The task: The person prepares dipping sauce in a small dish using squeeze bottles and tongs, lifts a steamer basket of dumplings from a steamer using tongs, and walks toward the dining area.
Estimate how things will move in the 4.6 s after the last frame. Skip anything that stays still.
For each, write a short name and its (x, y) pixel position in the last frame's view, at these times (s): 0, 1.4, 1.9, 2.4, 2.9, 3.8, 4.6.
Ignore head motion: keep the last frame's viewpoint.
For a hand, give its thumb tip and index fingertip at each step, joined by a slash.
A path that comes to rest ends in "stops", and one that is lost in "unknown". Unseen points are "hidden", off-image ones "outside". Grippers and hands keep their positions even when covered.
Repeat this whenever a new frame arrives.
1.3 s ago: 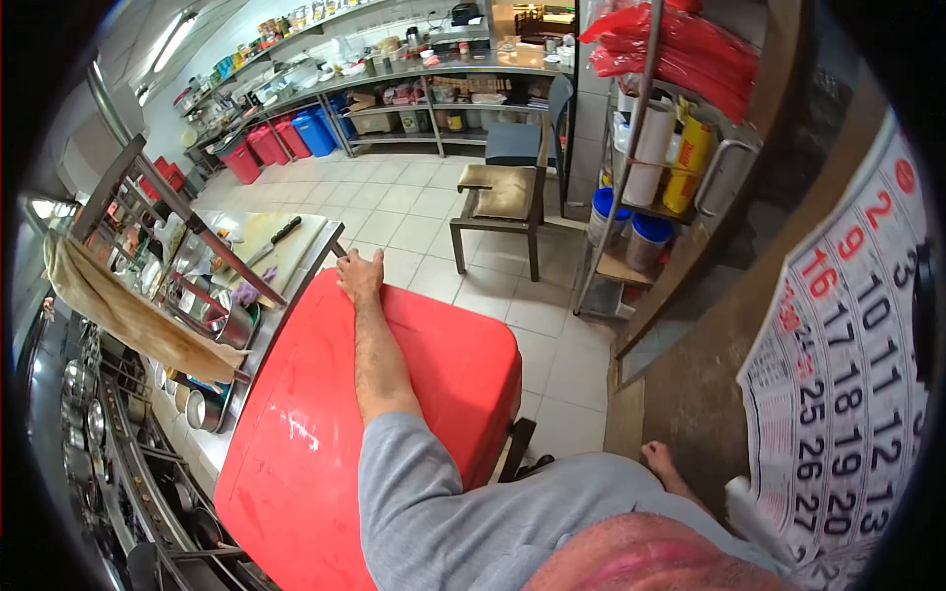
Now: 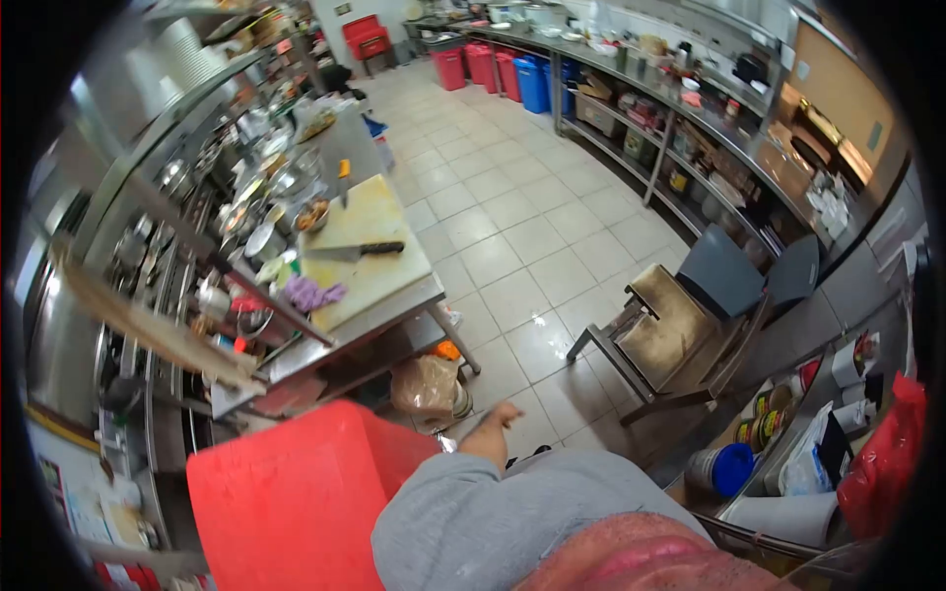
left hand: (526, 412)/(515, 417) (608, 314)/(603, 315) (643, 475)/(644, 477) (660, 530)/(659, 533) outside outside outside
right hand: (698, 491)/(704, 486) (538, 511)/(534, 520) (547, 505)/(541, 508) (530, 517)/(527, 523) (526, 550)/(517, 552) outside unknown

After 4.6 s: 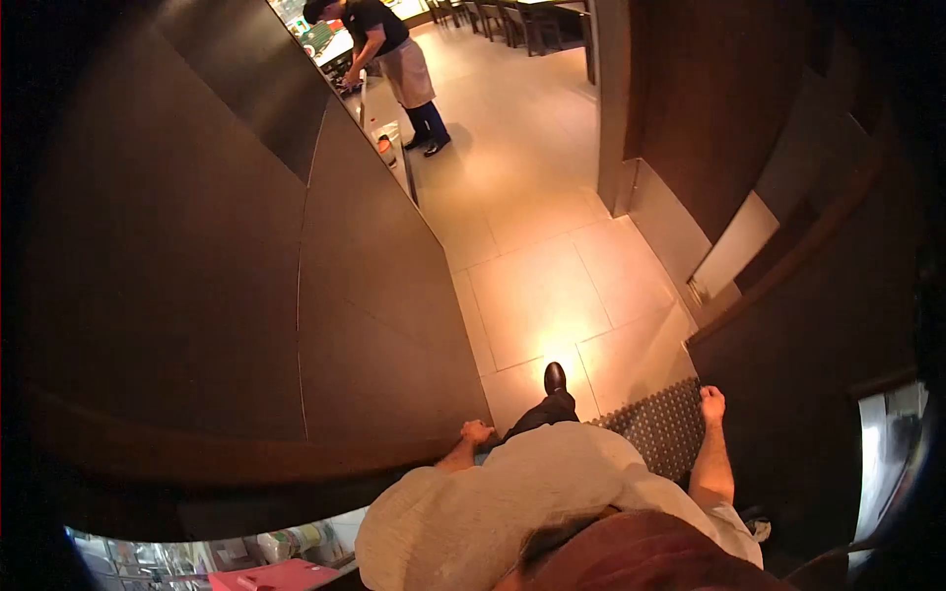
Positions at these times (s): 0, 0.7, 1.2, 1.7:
left hand: (493, 429)/(483, 430) (473, 248)/(466, 252) (468, 256)/(468, 264) (412, 171)/(410, 179)
right hand: (703, 389)/(704, 390) (632, 274)/(631, 276) (486, 129)/(487, 129) (350, 94)/(350, 96)

